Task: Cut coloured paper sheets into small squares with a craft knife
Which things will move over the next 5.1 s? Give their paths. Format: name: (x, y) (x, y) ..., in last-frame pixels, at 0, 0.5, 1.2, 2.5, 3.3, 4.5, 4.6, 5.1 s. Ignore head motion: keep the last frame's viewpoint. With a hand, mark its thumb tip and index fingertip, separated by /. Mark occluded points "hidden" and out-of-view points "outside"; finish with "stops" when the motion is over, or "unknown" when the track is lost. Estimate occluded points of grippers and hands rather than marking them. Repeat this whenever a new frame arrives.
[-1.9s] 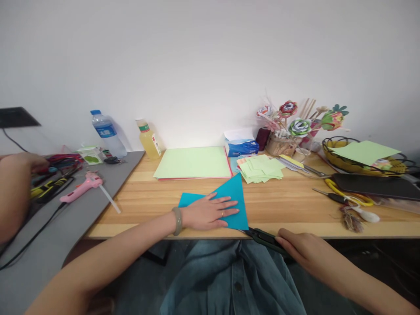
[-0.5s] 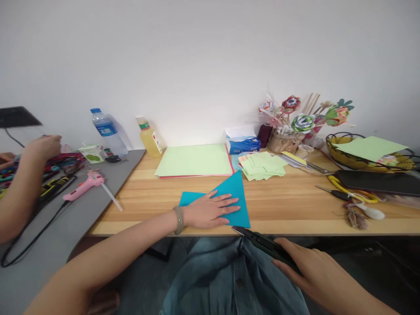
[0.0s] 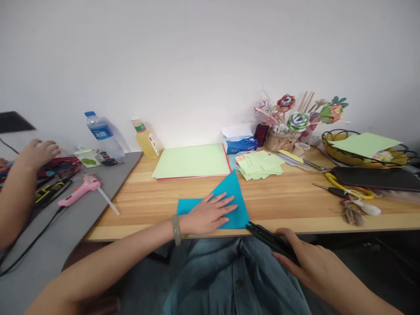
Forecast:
dark green craft knife: (276, 243) (278, 251) (270, 242) (268, 240) (263, 242) (257, 242) (256, 242) (252, 243)
left hand: (229, 221)/(238, 208) (222, 209)/(221, 185) (223, 220)/(235, 199) unknown
right hand: (278, 251)/(276, 238) (281, 260)/(278, 247) (271, 248)/(270, 238) (270, 248)/(272, 244) (266, 249)/(267, 245) (260, 250)/(261, 244) (260, 250)/(260, 243) (254, 250)/(257, 244)

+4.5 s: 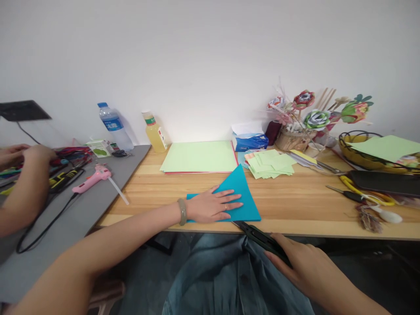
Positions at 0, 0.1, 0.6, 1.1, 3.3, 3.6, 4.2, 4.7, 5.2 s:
dark green craft knife: (265, 242) (265, 242) (260, 242) (254, 242) (292, 245) (274, 239) (266, 247) (273, 254) (271, 250)
large blue paper sheet: (233, 198) (233, 198) (233, 197) (233, 197) hidden (208, 181) (210, 184) (209, 190) (206, 190)
right hand: (270, 249)/(269, 243) (269, 249)/(269, 243) (263, 249)/(265, 244) (257, 249)/(259, 244) (299, 256)/(283, 235) (290, 251)/(269, 228) (287, 256)/(262, 236) (294, 267)/(270, 244) (295, 266)/(267, 240)

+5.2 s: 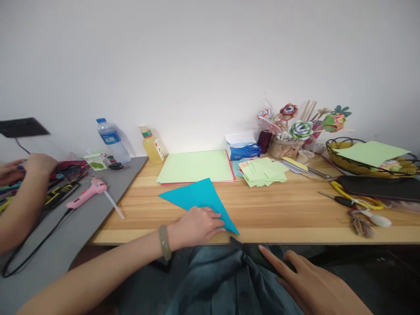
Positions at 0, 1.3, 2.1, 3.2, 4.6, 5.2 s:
dark green craft knife: (266, 261) (268, 260) (268, 259) (253, 245) hidden (258, 263)
left hand: (226, 231)/(224, 230) (228, 229)/(224, 223) (225, 218)/(216, 195) unknown
right hand: (290, 276)/(261, 249) (294, 273)/(264, 249) (284, 271)/(264, 247) (256, 254)/(246, 231) unknown

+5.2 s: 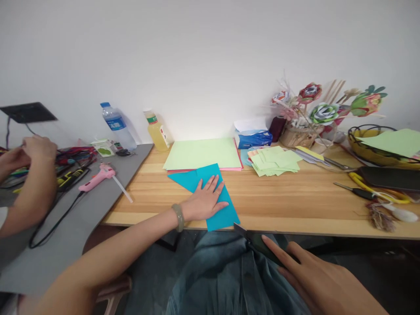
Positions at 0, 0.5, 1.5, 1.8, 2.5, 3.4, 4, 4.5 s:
dark green craft knife: (268, 250) (268, 251) (261, 227) (258, 223) (254, 211) (263, 183) (297, 178) (325, 185)
narrow blue paper strip: hidden hidden hidden hidden hidden (201, 119) (217, 172) (215, 166)
right hand: (290, 266)/(266, 240) (291, 267)/(266, 242) (265, 236)/(254, 216) (264, 232)/(254, 213) (263, 219)/(253, 202) (268, 192)/(259, 178) (296, 186)/(290, 174) (222, 176)/(224, 164)

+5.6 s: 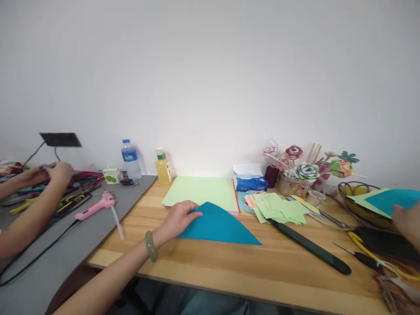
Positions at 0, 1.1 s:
large blue paper sheet: (217, 227) (234, 242)
narrow blue paper strip: (396, 202) (386, 202)
left hand: (203, 211)/(195, 219) (192, 233)/(204, 236)
right hand: (383, 186)/(377, 178) (259, 218)/(273, 234)

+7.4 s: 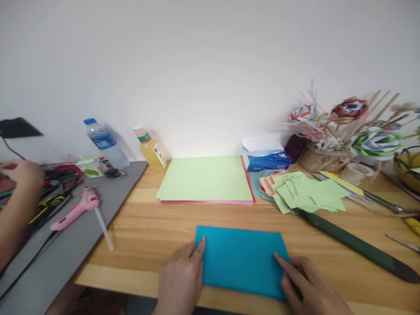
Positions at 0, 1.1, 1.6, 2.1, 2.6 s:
large blue paper sheet: (241, 261) (245, 261) (246, 262) (246, 268) (245, 272)
left hand: (193, 256)/(204, 238) (206, 256)/(220, 241) outside/(323, 314) outside/(241, 295) (176, 294)/(179, 265)

